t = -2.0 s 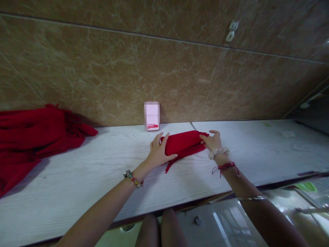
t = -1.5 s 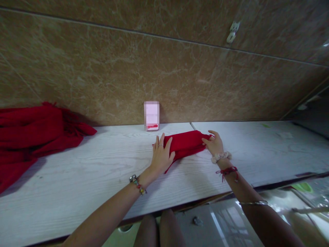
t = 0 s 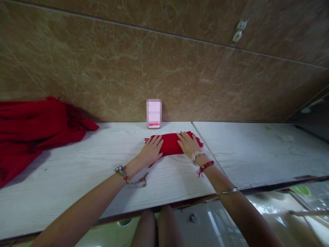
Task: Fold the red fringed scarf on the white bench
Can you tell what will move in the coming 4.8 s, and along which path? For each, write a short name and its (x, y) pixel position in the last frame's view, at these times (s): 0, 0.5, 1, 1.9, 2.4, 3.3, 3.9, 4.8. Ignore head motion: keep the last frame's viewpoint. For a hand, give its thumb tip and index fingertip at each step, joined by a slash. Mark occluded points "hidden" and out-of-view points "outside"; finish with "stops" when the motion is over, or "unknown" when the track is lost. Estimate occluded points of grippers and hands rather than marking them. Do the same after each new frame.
red fringed scarf: (171, 144) (152, 141) (153, 141) (155, 138) (154, 138) (153, 138) (150, 139) (149, 139)
left hand: (162, 153)/(163, 142) (145, 154)/(146, 137) (144, 153)/(146, 137) (140, 154)/(145, 138) (142, 151)/(144, 137) (141, 145)/(146, 141) (141, 145)/(145, 136) (140, 147)/(142, 134)
right hand: (178, 141)/(176, 135) (161, 140)/(159, 132) (163, 145)/(160, 134) (170, 141)/(166, 130) (166, 144)/(164, 131) (165, 140)/(157, 137) (153, 141)/(149, 140) (157, 141)/(151, 138)

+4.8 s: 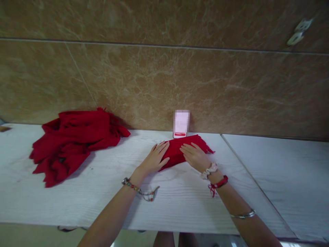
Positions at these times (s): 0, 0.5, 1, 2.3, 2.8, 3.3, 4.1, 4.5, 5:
red fringed scarf: (177, 151) (175, 149) (183, 150) (188, 153) (186, 158) (190, 146) (180, 167) stops
left hand: (168, 158)/(170, 144) (167, 156)/(170, 145) (170, 159)/(171, 147) (172, 163)/(175, 157) (176, 163)/(177, 156) (168, 156)/(170, 153) (140, 172)/(151, 164) (139, 172)/(148, 163) (142, 174)/(147, 163)
right hand: (186, 154)/(179, 150) (177, 151)/(171, 150) (205, 147)/(197, 144) (200, 167)/(207, 156) (197, 161)/(204, 152) (203, 153)/(205, 149) (226, 180)/(212, 172) (237, 175)/(224, 166) (248, 179)/(238, 163)

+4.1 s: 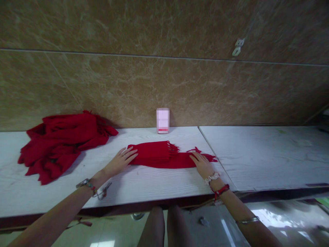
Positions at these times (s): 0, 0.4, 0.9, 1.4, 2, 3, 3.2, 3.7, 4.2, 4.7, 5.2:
left hand: (129, 163)/(138, 156) (127, 163)/(135, 155) (131, 164)/(134, 155) (149, 161)/(153, 148) (144, 161)/(149, 151) (145, 161)/(147, 150) (146, 161)/(147, 150) (170, 164)/(172, 153) (174, 160)/(174, 154) stops
right hand: (197, 161)/(188, 157) (205, 156)/(197, 151) (212, 158)/(206, 148) (181, 161)/(179, 154) (185, 156)/(181, 149) (190, 150)/(188, 145) (191, 149)/(192, 147) (188, 150)/(187, 147) (197, 149)/(196, 145) (204, 150)/(203, 147) (192, 153)/(190, 146)

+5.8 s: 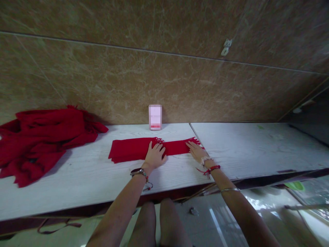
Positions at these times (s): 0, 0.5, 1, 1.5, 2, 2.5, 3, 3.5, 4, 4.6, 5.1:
left hand: (166, 155)/(165, 149) (166, 154)/(165, 149) (166, 154)/(165, 149) (165, 154)/(165, 149) (166, 155)/(166, 149) (133, 145)/(131, 138) (130, 148)/(129, 139) (132, 156)/(136, 145) (133, 157)/(136, 145) (127, 151)/(135, 142) (129, 150)/(141, 143)
right hand: (190, 150)/(185, 144) (188, 151)/(185, 150) (188, 151)/(184, 151) (197, 150)/(192, 150) (202, 149)/(199, 151) (157, 143)/(157, 138) (146, 143)/(146, 140) (147, 155)/(143, 148) (150, 150)/(144, 148) (171, 144)/(164, 140) (181, 138)/(173, 136)

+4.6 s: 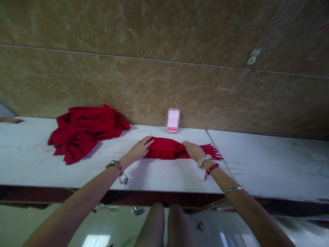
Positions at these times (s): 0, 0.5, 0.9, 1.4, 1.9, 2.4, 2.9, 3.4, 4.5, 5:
left hand: (147, 148)/(154, 141) (149, 147)/(159, 143) (152, 147)/(166, 146) (158, 152)/(169, 151) (195, 159)/(195, 152) stops
right hand: (188, 148)/(181, 143) (198, 143)/(190, 140) (204, 152)/(196, 151) (207, 155)/(199, 152) (208, 155)/(199, 149) (212, 149)/(204, 144) (198, 148)/(196, 146) (201, 151)/(199, 148) (214, 149)/(210, 148) (205, 145)/(200, 140)

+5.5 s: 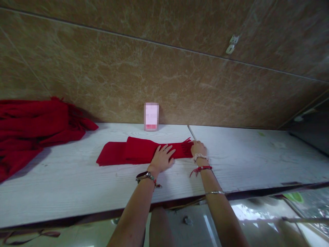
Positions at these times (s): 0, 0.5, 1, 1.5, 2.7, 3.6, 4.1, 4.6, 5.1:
left hand: (173, 159)/(175, 151) (173, 159)/(175, 151) (173, 159)/(175, 151) (173, 158)/(175, 150) (173, 158)/(175, 150) (173, 158)/(175, 150) (172, 157)/(174, 152) (170, 157)/(173, 157) (171, 159)/(171, 160)
right hand: (194, 145)/(191, 143) (192, 147)/(188, 142) (191, 148)/(189, 146) (191, 148)/(190, 146) (191, 152)/(187, 147) (199, 154)/(195, 151) (183, 157)/(178, 154) (186, 155)/(180, 155) (185, 157)/(181, 158)

